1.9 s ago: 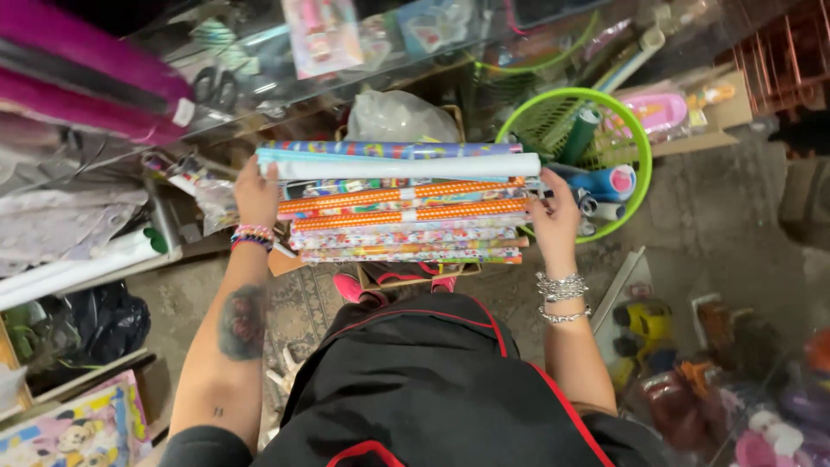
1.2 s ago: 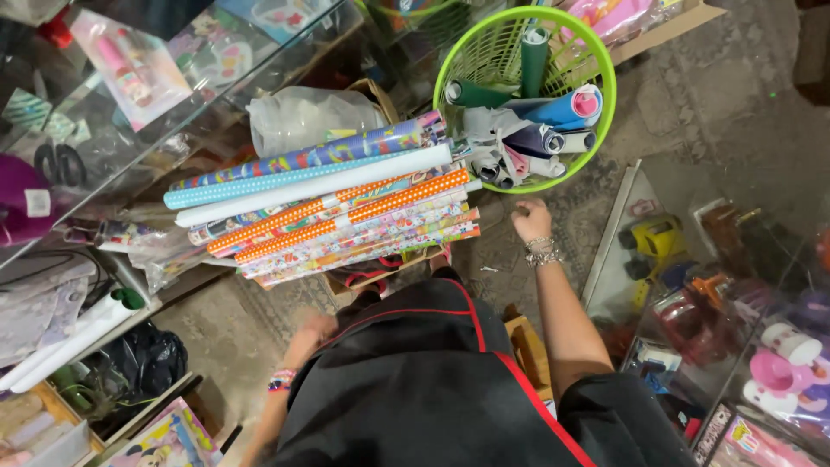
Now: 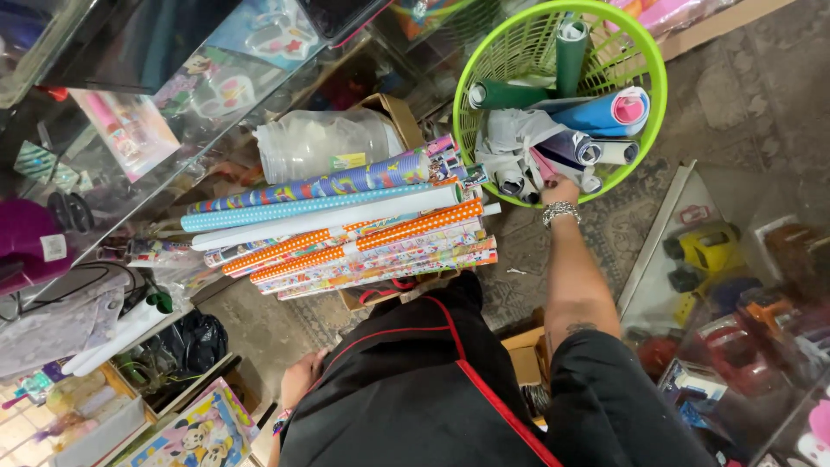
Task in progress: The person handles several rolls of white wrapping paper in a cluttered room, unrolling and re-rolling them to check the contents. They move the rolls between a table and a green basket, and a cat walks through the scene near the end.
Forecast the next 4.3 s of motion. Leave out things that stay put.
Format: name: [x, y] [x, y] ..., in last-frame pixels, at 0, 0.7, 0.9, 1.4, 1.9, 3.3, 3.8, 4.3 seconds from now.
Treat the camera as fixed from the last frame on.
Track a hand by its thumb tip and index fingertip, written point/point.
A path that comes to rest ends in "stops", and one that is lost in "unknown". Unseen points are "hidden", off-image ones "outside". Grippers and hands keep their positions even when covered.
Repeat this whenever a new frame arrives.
white paper roll with dark blue inner side: [576, 176] [576, 176] [576, 176] [570, 179] [562, 186] [156, 458] outside outside
left hand: [327, 357]/[329, 355] [327, 351]/[313, 327] [337, 355]/[335, 342] [343, 358]/[346, 354] [343, 358]/[344, 355] [222, 453]/[195, 415] outside outside
right hand: [548, 187]/[546, 175] [502, 197]/[514, 189] [497, 191]/[513, 183] [585, 188]/[594, 182] [557, 201]/[557, 191] unknown

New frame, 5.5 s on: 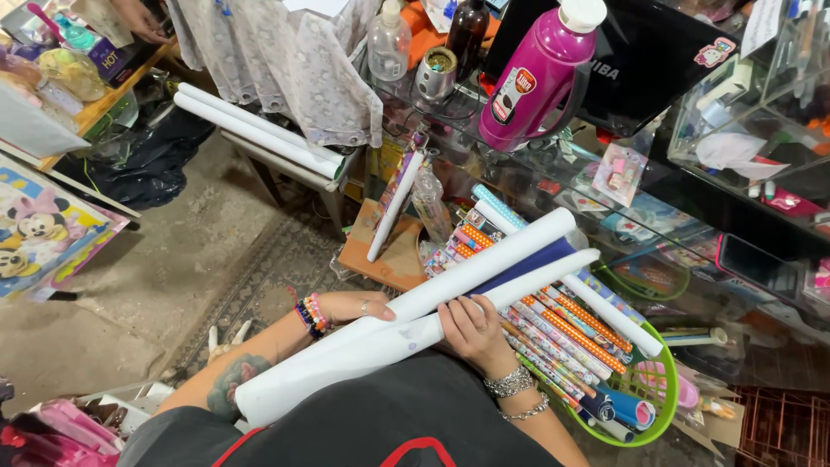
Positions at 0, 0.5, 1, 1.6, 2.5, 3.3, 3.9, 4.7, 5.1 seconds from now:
white paper roll with dark blue inner side: [418, 320] [400, 311] [358, 336] [358, 325] [363, 324] [350, 305] [293, 288] [313, 260] [164, 268]
left hand: [404, 330]/[393, 341] [369, 338]/[375, 321] [356, 333]/[360, 308] [341, 341]/[356, 316] [339, 342]/[341, 318] [326, 334]/[333, 278] [259, 312]/[268, 282] outside [167, 260]/[168, 242]
right hand: [444, 320]/[438, 305] [400, 315]/[399, 309] [357, 327]/[358, 321] [355, 311]/[348, 303] [353, 311]/[352, 309] [349, 299]/[347, 296] [419, 298]/[397, 265] [361, 271]/[363, 252] [252, 261]/[235, 244]

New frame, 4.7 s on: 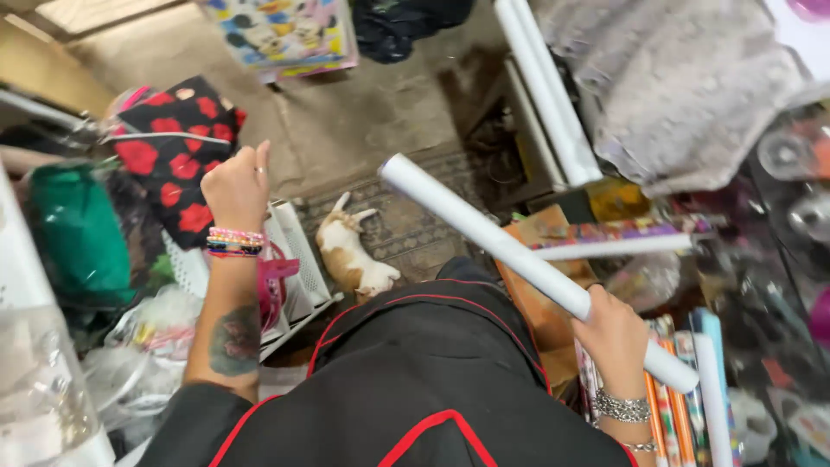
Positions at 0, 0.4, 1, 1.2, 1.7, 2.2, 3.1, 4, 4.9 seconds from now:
white paper roll with dark blue inner side: [534, 270] [438, 195] [493, 22] [542, 7] [553, 2] [530, 23] [525, 23] outside [520, 28]
left hand: [275, 155]/[262, 165] [450, 195]/[465, 184] [455, 65]/[485, 25] [488, 47]/[537, 24] [524, 8]/[559, 26] [510, 33]/[533, 31] [511, 40]/[530, 29] [483, 17]/outside [517, 25]/[513, 40]
right hand: [572, 318]/[590, 306] [508, 248]/[501, 217] [633, 71]/[681, 38] [696, 18]/[734, 11] [601, 47]/[619, 22] [578, 60]/[585, 48] [574, 53]/[575, 49] [533, 25]/[539, 19] [528, 57]/[550, 57]

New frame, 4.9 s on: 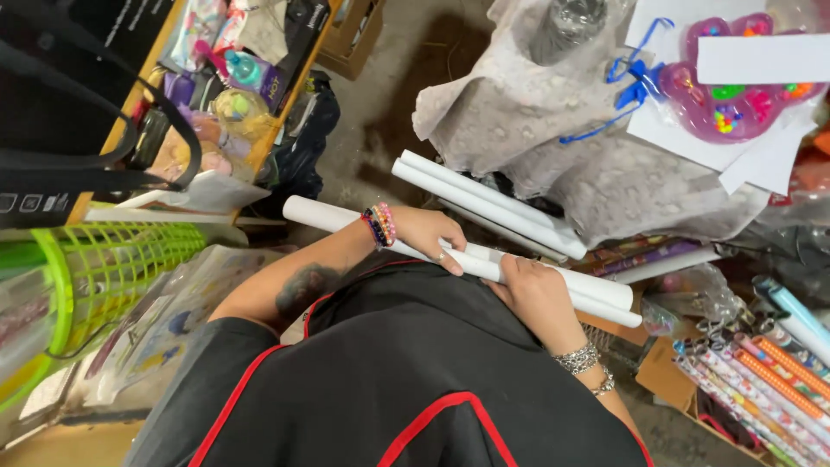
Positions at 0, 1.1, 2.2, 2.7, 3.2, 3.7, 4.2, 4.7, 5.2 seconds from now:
white paper roll with dark blue inner side: [460, 259] [470, 267] [489, 265] [489, 263] [487, 266] [495, 274] [493, 274] [490, 271] [494, 279]
left hand: [461, 269]/[457, 258] [449, 271]/[452, 264] [466, 265]/[461, 252] [469, 264]/[467, 253] [459, 254]/[462, 244] [447, 248]/[464, 234] [443, 254]/[451, 239] [448, 256]/[453, 247] [458, 263]/[472, 248]
right hand: [490, 284]/[511, 276] [499, 299]/[506, 291] [511, 296]/[532, 290] [518, 310]/[537, 290] [520, 304]/[534, 295] [516, 313]/[524, 309] [518, 308]/[531, 300] [514, 305]/[530, 295] [505, 305]/[526, 296]

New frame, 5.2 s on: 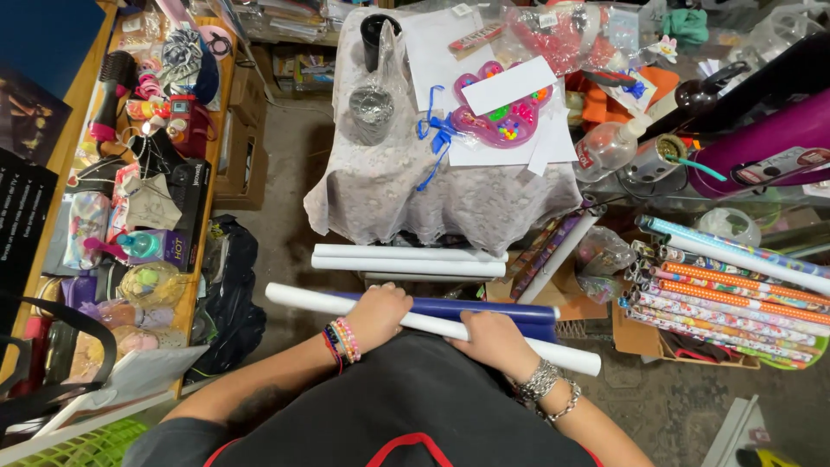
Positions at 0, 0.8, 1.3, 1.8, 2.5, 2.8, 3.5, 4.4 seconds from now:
white paper roll with dark blue inner side: [433, 324] [421, 321] [415, 323] [430, 319] [432, 322] [433, 319] [437, 318] [444, 312]
left hand: [397, 326]/[403, 307] [399, 330]/[395, 313] [397, 334]/[397, 311] [405, 327]/[406, 311] [414, 334]/[409, 316] [413, 335]/[408, 317] [416, 332]/[410, 312] [412, 307]/[418, 298]
right hand: [451, 342]/[466, 325] [437, 340]/[454, 321] [429, 346]/[448, 328] [429, 339]/[455, 324] [441, 340]/[463, 321] [443, 341]/[461, 323] [440, 337]/[453, 321] [462, 329]/[470, 317]

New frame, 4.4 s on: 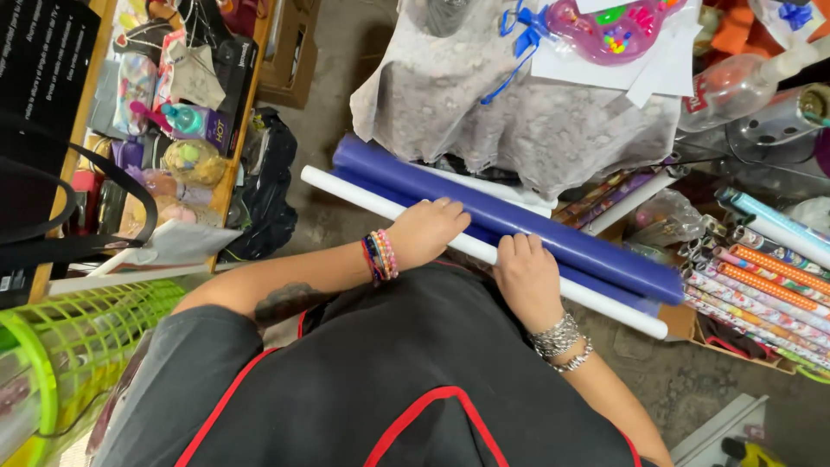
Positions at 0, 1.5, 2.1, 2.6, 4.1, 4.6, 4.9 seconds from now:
white paper roll with dark blue inner side: [482, 245] [473, 251] [476, 253] [474, 245] [447, 233] stops
left hand: [449, 233]/[458, 225] [451, 242]/[453, 235] [444, 240]/[444, 236] [448, 226]/[450, 226] [436, 228]/[438, 219] [441, 218]/[442, 214] [440, 224]/[447, 215]
right hand: [496, 266]/[508, 256] [483, 274]/[498, 263] [486, 266]/[502, 253] [483, 258]/[497, 251] [459, 252]/[473, 242] [465, 250]/[480, 244] [460, 253]/[472, 248]

